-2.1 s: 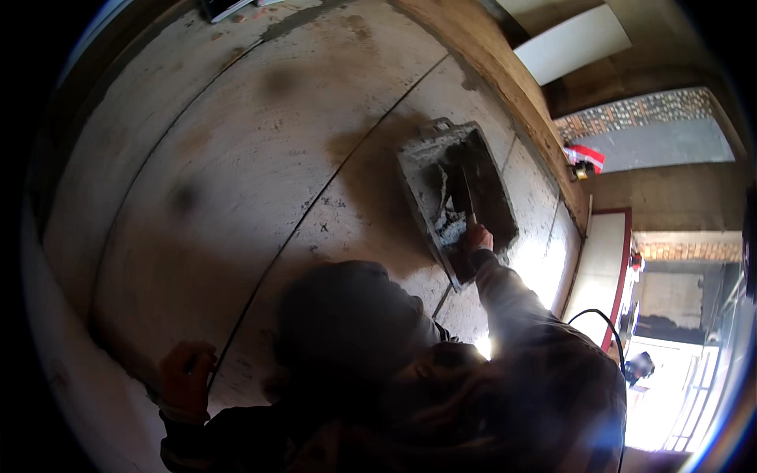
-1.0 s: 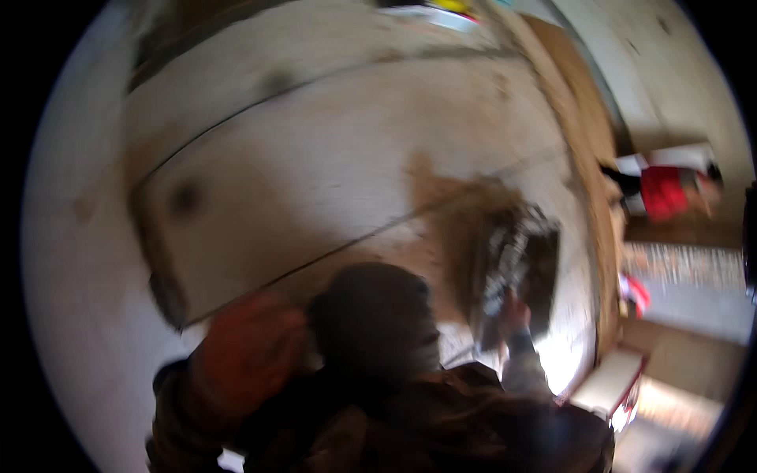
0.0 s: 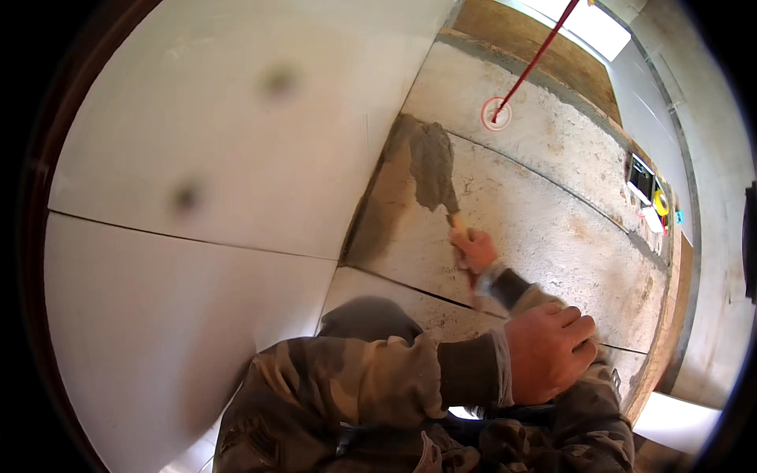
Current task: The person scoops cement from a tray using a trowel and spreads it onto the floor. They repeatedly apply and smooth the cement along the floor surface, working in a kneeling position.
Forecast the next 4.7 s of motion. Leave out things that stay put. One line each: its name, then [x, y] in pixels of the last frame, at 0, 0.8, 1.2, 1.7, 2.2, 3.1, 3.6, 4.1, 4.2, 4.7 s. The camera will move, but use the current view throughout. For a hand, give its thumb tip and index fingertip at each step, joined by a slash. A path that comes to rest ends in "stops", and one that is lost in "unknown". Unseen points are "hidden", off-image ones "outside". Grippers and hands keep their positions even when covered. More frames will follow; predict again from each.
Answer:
long-bladed trowel with wooden handle: [446, 199] [391, 192] [392, 196] [388, 191] [405, 152] [396, 173] [389, 163] [381, 186] [388, 189] [371, 209]
left hand: [574, 369]/[585, 346] [521, 309]/[523, 288] [521, 304]/[523, 285] [522, 285]/[517, 264] [506, 280]/[500, 260] [511, 285]/[506, 265] [501, 290]/[497, 268] [500, 287]/[497, 266] [515, 288]/[513, 264] [501, 287]/[500, 264]
right hand: [452, 232]/[457, 244] [380, 209]/[374, 222] [385, 211]/[380, 225] [379, 206]/[368, 215] [397, 171]/[386, 180] [387, 188]/[380, 199] [379, 176]/[372, 185] [368, 203]/[360, 213] [377, 207]/[371, 217] [364, 228]/[359, 238]

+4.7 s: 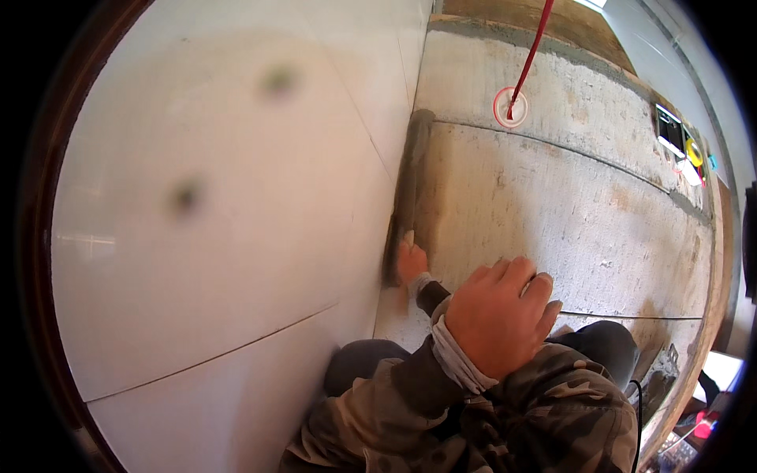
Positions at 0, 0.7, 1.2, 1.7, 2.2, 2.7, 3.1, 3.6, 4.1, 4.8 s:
long-bladed trowel with wooden handle: [408, 220] [446, 129] [448, 214] [439, 220] [438, 244] [430, 241] [407, 279] [441, 285] [447, 230] [435, 294]
left hand: [548, 310]/[544, 285] [552, 305]/[544, 273] [575, 323]/[576, 297] [573, 328]/[567, 307] [579, 333]/[569, 314] [566, 341]/[559, 318] [569, 347]/[565, 323] [571, 377]/[573, 353] [564, 360]/[565, 334] [597, 407]/[602, 382]
right hand: [404, 241]/[401, 252] [456, 141]/[468, 151] [446, 240]/[450, 238] [433, 239]/[430, 253] [427, 266]/[427, 275] [440, 256]/[449, 268] [396, 303]/[397, 313] [428, 314]/[432, 324] [444, 243]/[440, 260] [465, 299]/[470, 285]

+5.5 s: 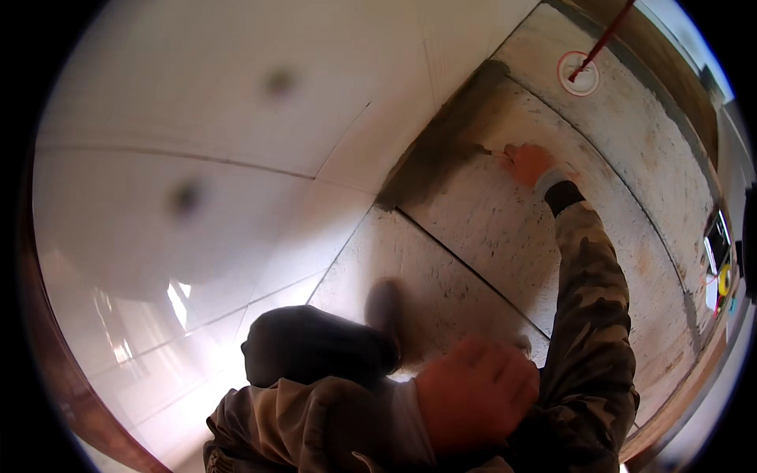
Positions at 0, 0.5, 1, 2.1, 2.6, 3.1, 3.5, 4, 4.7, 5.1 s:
long-bladed trowel with wooden handle: [475, 150] [508, 126] [523, 132] [485, 107] [458, 132] [390, 220] [425, 215] [530, 121] [483, 155] [451, 212]
left hand: [507, 397]/[528, 369] [501, 392]/[517, 370] [516, 393]/[529, 375] [473, 336]/[496, 305] [472, 344]/[495, 320] [462, 432]/[484, 417] [482, 440]/[508, 424] [494, 378]/[520, 358] [508, 380]/[527, 357] [508, 413]/[522, 391]
right hand: [503, 160]/[512, 155] [527, 146]/[542, 139] [539, 162]/[555, 160] [476, 116]/[468, 125] [446, 140]/[436, 150] [376, 233]/[367, 246] [411, 232]/[398, 242] [536, 134]/[541, 146] [493, 173]/[503, 183] [463, 222]/[474, 232]

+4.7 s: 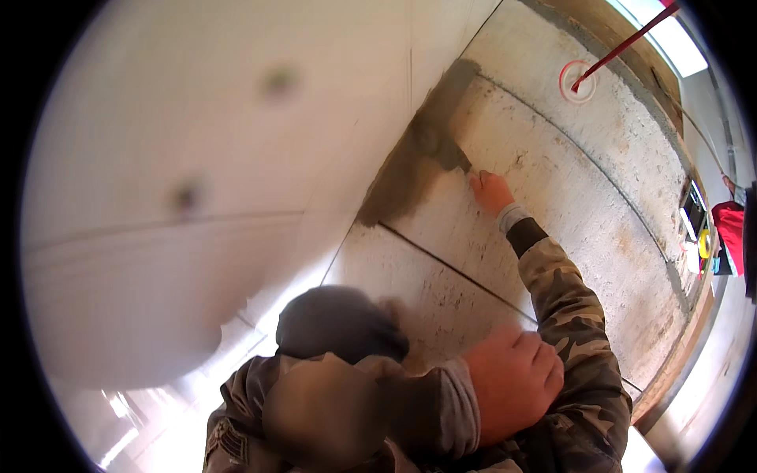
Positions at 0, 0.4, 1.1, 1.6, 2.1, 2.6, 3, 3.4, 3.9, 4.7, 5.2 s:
long-bladed trowel with wooden handle: [457, 158] [431, 220] [494, 219] [436, 232] [419, 239] [417, 252] [430, 280] [412, 240] [411, 246] [464, 285] [553, 324]
left hand: [534, 386]/[547, 362] [537, 415]/[547, 393] [461, 466]/[475, 446] [461, 443]/[476, 422] [455, 449]/[469, 421] [465, 450]/[483, 426] [470, 448]/[491, 424] [478, 448]/[500, 423] [492, 439]/[515, 413] [514, 395]/[518, 383] [501, 401]/[511, 383]
right hand: [469, 176]/[480, 184] [445, 229]/[456, 237] [511, 268]/[513, 264] [459, 257]/[466, 254] [440, 256]/[444, 245] [434, 261]/[445, 280] [450, 293]/[459, 311] [428, 258]/[439, 264] [420, 258]/[431, 276] [500, 301]/[495, 307] [543, 350]/[538, 356]

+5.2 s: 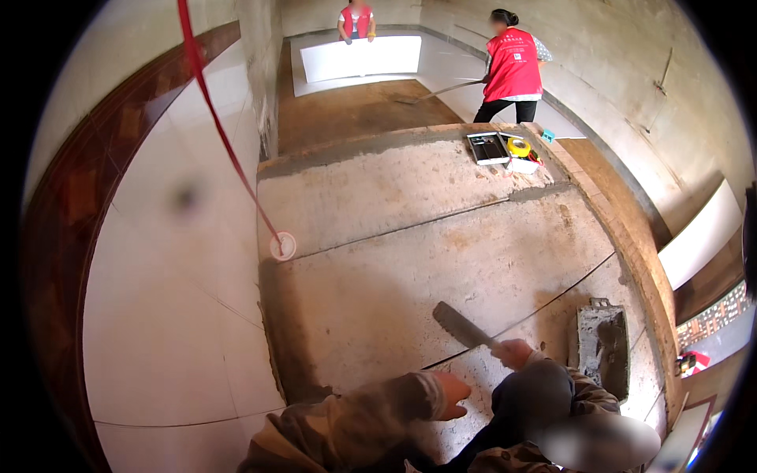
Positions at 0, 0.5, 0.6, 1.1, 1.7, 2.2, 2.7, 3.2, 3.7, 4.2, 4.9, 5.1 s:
long-bladed trowel with wooden handle: [477, 336] [501, 306] [522, 298] [619, 376] [582, 377] [593, 364] [539, 292] [385, 223] [328, 241] [307, 270] [355, 227] [336, 245]
left hand: [466, 415]/[466, 400] [501, 367]/[491, 352] [504, 363]/[496, 346] [506, 379]/[504, 362] [499, 364]/[496, 348] [445, 349]/[432, 338] [387, 314]/[360, 302] [376, 310]/[348, 301] stops
right hand: [491, 354]/[497, 360] [522, 325]/[524, 329] [545, 316]/[546, 318] [615, 385]/[616, 391] [584, 394]/[585, 396] [596, 373]/[593, 388] [555, 301]/[560, 316] [402, 223]/[415, 230] [339, 246]/[342, 240] [320, 276]/[327, 279] [373, 234]/[376, 230] [350, 243]/[353, 238]

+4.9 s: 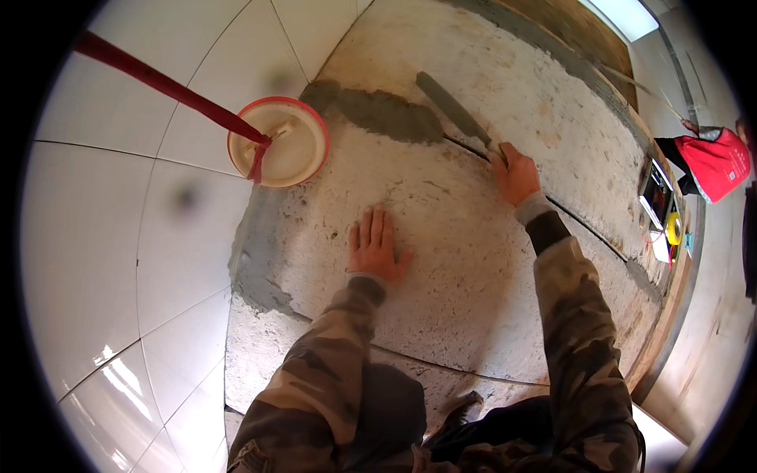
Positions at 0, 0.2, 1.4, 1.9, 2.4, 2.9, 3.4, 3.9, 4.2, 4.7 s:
long-bladed trowel with wooden handle: [473, 128] [431, 128] [421, 120] [402, 115] [407, 116] [414, 121] [349, 111] [478, 162] [457, 175] [513, 146]
left hand: [408, 250]/[386, 213] [406, 250]/[384, 213] [408, 251]/[388, 216] [408, 252]/[387, 216] [407, 252]/[386, 215] [408, 252]/[386, 216] [381, 246]/[379, 223] [406, 250]/[382, 212] stops
right hand: [488, 158]/[495, 154] [451, 143]/[460, 138] [439, 131]/[447, 123] [417, 115]/[430, 112] [422, 122]/[431, 118] [436, 132]/[446, 128] [335, 147]/[339, 149] [465, 193]/[469, 199] [477, 200]/[487, 199] [520, 176]/[534, 181]

